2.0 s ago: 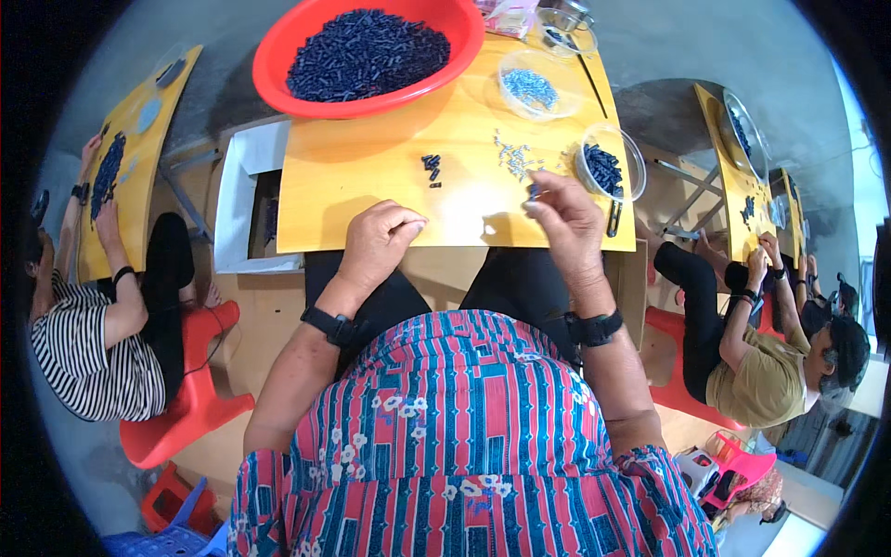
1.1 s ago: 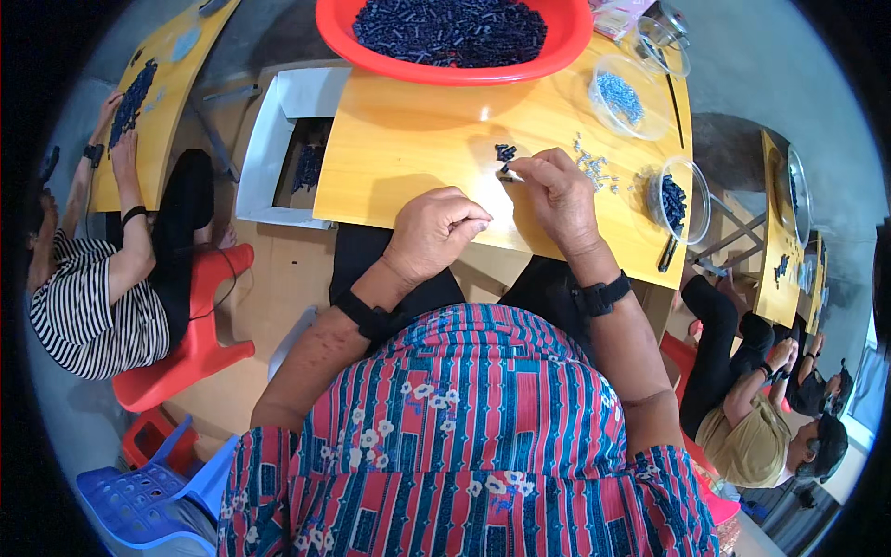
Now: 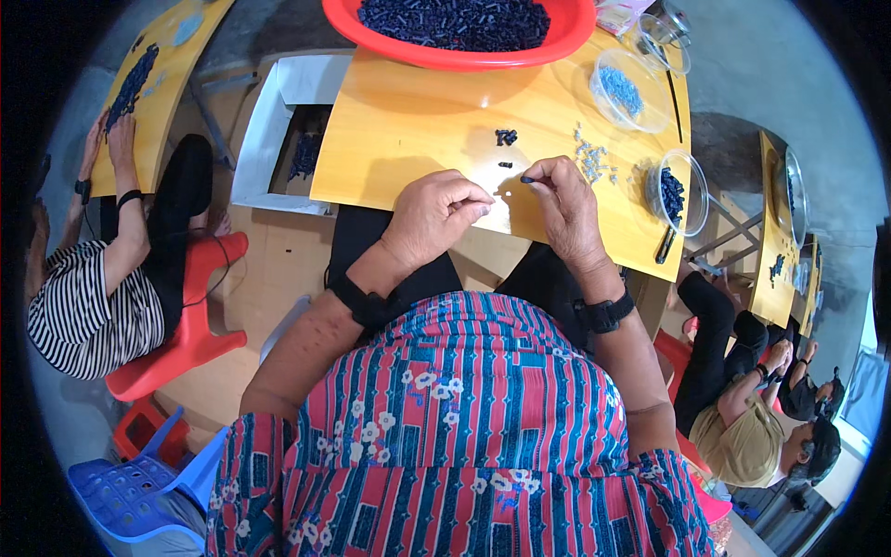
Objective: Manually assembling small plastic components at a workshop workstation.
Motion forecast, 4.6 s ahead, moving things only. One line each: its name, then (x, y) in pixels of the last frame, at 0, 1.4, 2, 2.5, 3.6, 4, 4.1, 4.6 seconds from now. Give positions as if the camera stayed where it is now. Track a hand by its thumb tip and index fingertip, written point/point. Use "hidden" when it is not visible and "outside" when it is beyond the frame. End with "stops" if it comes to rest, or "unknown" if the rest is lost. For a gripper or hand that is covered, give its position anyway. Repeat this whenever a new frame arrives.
dark blue plastic sleeve: (528, 180) (504, 207) stops
right hand: (528, 190)/(528, 175) (509, 213)/(508, 205) (593, 196)/(599, 187) (595, 201)/(597, 197) stops

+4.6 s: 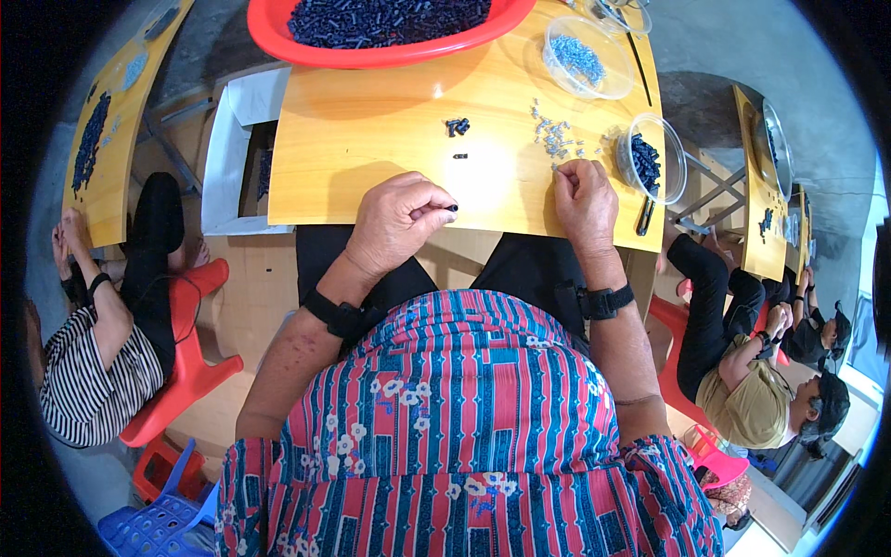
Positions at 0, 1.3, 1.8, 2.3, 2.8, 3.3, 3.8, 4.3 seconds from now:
tiny grey pin: (554, 167) (474, 192) (468, 199) (464, 203) hidden hidden hidden hidden
right hand: (563, 176)/(565, 177) (487, 192)/(485, 184) (478, 199)/(474, 189) (473, 206)/(474, 193) (461, 208)/(465, 196) (472, 201)/(466, 189) (473, 209)/(462, 198) (467, 168)/(463, 162)

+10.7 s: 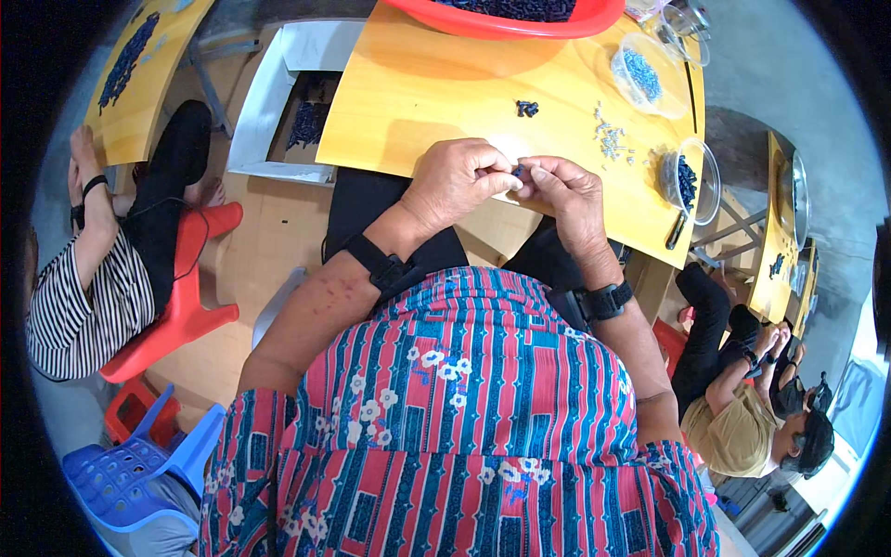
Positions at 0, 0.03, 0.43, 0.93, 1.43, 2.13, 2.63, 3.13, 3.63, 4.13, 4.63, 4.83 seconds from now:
dark blue plastic sleeve: (517, 173) (517, 171) (514, 177) hidden hidden hidden hidden (512, 174) (530, 170) (549, 167) hidden hidden
dark blue plastic sleeve: (519, 173) (519, 171) (516, 177) hidden hidden hidden hidden (514, 172) (531, 169) (549, 166) hidden hidden
left hand: (509, 182)/(500, 176) (508, 181)/(499, 175) (506, 183)/(503, 177) (500, 183)/(500, 178) (508, 187)/(504, 175) (505, 197)/(501, 170) (503, 205)/(499, 182) (506, 182)/(497, 176) (499, 179)/(490, 173) (504, 177)/(495, 177) (500, 186)/(496, 185) (499, 188)/(496, 188)
right hand: (531, 171)/(519, 164) (532, 169)/(520, 162) (521, 171)/(514, 169) (509, 175)/(516, 175) (492, 139)/(486, 118) (436, 211)/(440, 141) (432, 217)/(436, 154) (515, 188)/(514, 160) (504, 185)/(504, 164) (551, 176)/(553, 152) (679, 185)/(693, 169) (603, 160)/(601, 142)

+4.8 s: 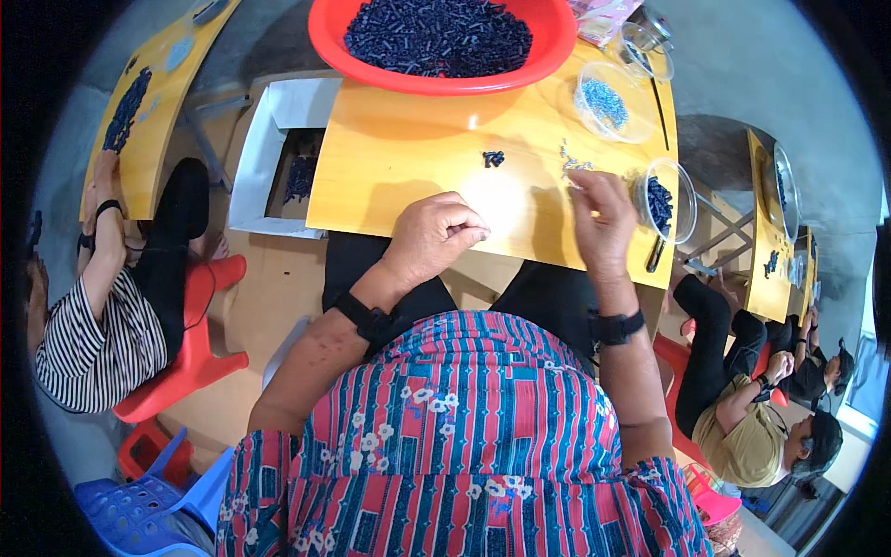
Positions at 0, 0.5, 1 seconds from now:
right hand: (578, 192)/(574, 175) (512, 163)/(508, 157) (514, 164)/(517, 164)

